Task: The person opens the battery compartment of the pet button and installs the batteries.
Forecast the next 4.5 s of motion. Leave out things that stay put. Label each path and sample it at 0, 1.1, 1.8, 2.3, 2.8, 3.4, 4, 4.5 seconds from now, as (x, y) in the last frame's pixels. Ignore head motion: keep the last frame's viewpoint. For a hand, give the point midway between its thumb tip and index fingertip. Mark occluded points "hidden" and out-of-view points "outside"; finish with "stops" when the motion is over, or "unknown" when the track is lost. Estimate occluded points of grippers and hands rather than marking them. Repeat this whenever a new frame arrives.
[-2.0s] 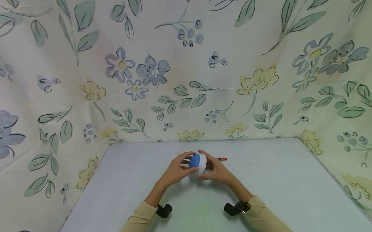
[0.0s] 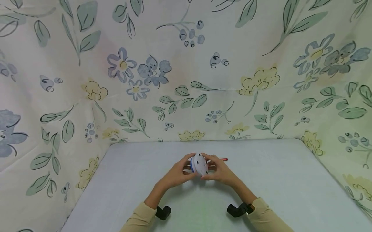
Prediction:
left hand: (197, 165) (193, 169) (191, 170) (193, 170) (196, 169) stops

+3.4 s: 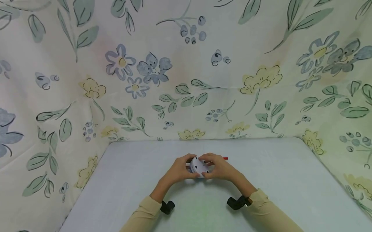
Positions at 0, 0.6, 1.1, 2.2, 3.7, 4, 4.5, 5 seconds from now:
right hand: (200, 168) (200, 168) (200, 168) (198, 171) (202, 169) (202, 168) (205, 166) (210, 166)

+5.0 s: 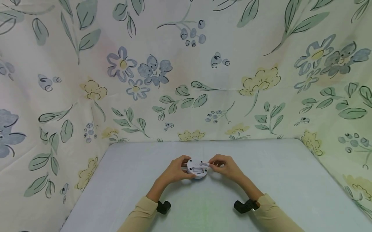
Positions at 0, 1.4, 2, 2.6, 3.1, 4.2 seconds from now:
white battery cover: (205, 164) (225, 170) (228, 179) (227, 182) stops
right hand: (210, 166) (230, 172) (233, 180) (233, 178) (234, 166) (223, 162)

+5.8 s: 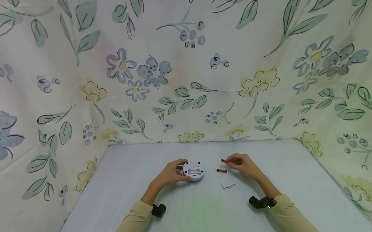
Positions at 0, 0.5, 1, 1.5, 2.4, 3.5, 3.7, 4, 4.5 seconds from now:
red and black battery: (226, 162) (216, 163) (210, 163) (203, 164) (197, 171) (195, 171) stops
right hand: (227, 164) (217, 165) (211, 166) (206, 167) (199, 171) (198, 166) stops

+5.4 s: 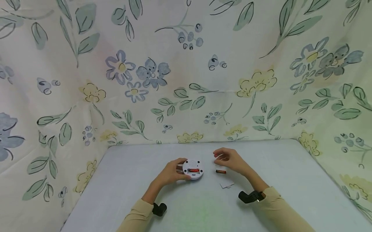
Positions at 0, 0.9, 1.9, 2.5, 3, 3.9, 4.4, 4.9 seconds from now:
red and black battery: (221, 171) (221, 171) (222, 170) (219, 163) (213, 160) (207, 160) (205, 161) (203, 162)
right hand: (214, 159) (223, 170) (225, 173) (221, 166) (216, 163) (208, 159) (205, 158) (200, 160)

